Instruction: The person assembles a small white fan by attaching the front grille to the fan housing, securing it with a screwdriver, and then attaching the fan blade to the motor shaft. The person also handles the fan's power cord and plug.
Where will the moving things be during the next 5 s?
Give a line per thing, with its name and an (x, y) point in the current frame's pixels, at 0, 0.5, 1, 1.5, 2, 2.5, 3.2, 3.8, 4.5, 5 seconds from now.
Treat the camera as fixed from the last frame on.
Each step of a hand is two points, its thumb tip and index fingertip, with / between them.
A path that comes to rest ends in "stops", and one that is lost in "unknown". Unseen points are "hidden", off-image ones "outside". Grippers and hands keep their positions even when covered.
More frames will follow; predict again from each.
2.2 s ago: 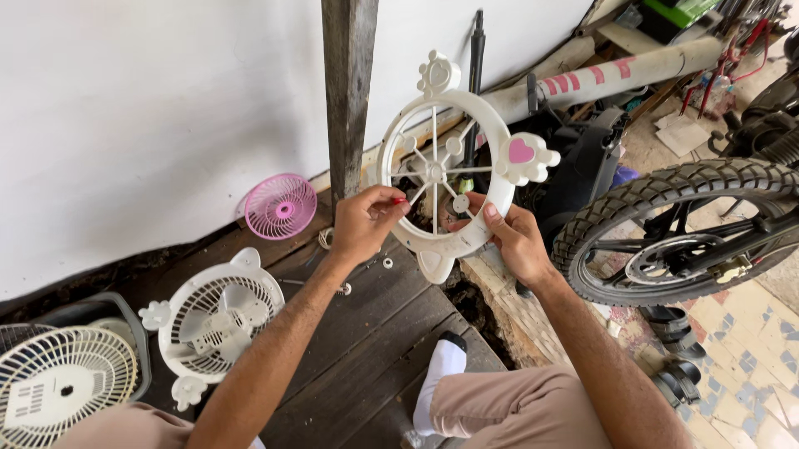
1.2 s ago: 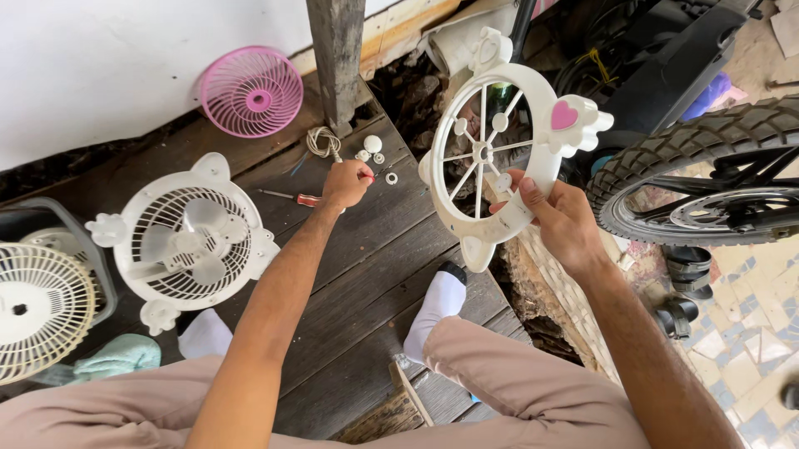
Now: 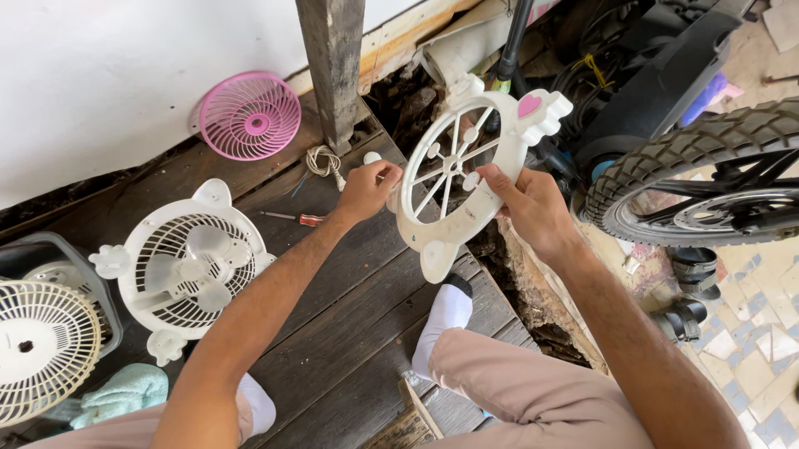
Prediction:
white spoked fan frame with pink heart: (459, 168) (451, 189) (394, 211) (227, 208) (160, 193) (159, 187) (159, 186) (153, 185) (147, 178) (147, 178)
white fan housing with clear blades: (192, 268) (192, 268) (192, 268) (192, 268) (192, 268) (192, 268) (192, 268) (192, 268) (192, 268) (209, 283)
left hand: (399, 172)/(400, 173) (429, 263)/(419, 210) (353, 287)/(341, 229) (197, 279)/(181, 226) (131, 238)/(127, 205) (120, 197)/(128, 181) (104, 188)/(105, 177) (98, 192)/(83, 174) (232, 223)/(220, 210) (248, 208)/(251, 209)
right hand: (489, 170)/(477, 181) (482, 168)/(462, 178) (432, 204)/(422, 215) (299, 221)/(268, 169) (207, 178)/(182, 160) (189, 149)/(178, 139) (166, 151)/(157, 134) (184, 143)/(143, 133) (273, 195)/(285, 195) (263, 205)/(266, 212)

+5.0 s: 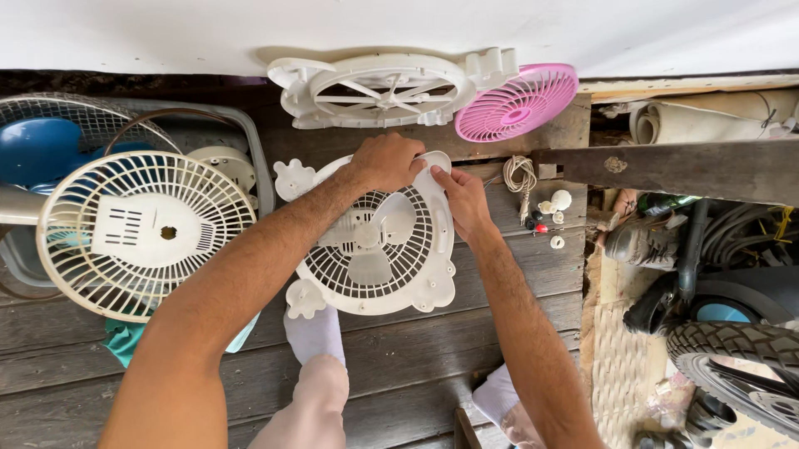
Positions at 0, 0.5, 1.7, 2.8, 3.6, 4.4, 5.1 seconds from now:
red-handled screwdriver: (469, 225) (460, 217) (519, 185) (472, 201) (491, 186) (456, 215) (455, 234)
white fan housing with clear blades: (372, 234) (366, 241) (373, 239) (368, 246) (366, 248) stops
left hand: (423, 164)/(417, 162) (420, 175)/(421, 175) (414, 165)/(420, 165) (408, 174)/(412, 176) (414, 181)/(421, 178) (409, 163)/(422, 163) (446, 156)/(447, 152)
right hand: (435, 168)/(426, 172) (457, 226)/(466, 210) (512, 199)/(533, 184) (469, 217)/(483, 199) (488, 192)/(496, 178) (448, 215)/(459, 201) (452, 203)/(458, 198)

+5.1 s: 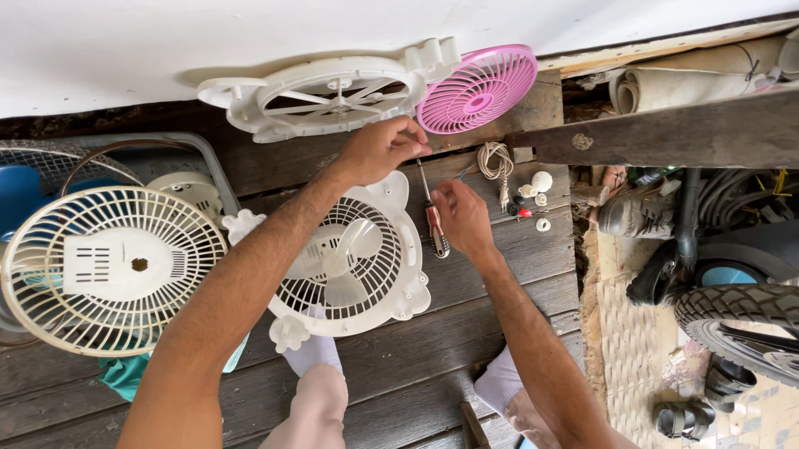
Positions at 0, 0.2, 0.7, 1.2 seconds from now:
left hand: (418, 148)/(419, 143) (453, 165)/(462, 152) (488, 204)/(508, 184) (479, 209)/(499, 187)
right hand: (432, 194)/(439, 188) (463, 182)/(441, 176) (490, 201)/(474, 201) (503, 201)/(495, 203)

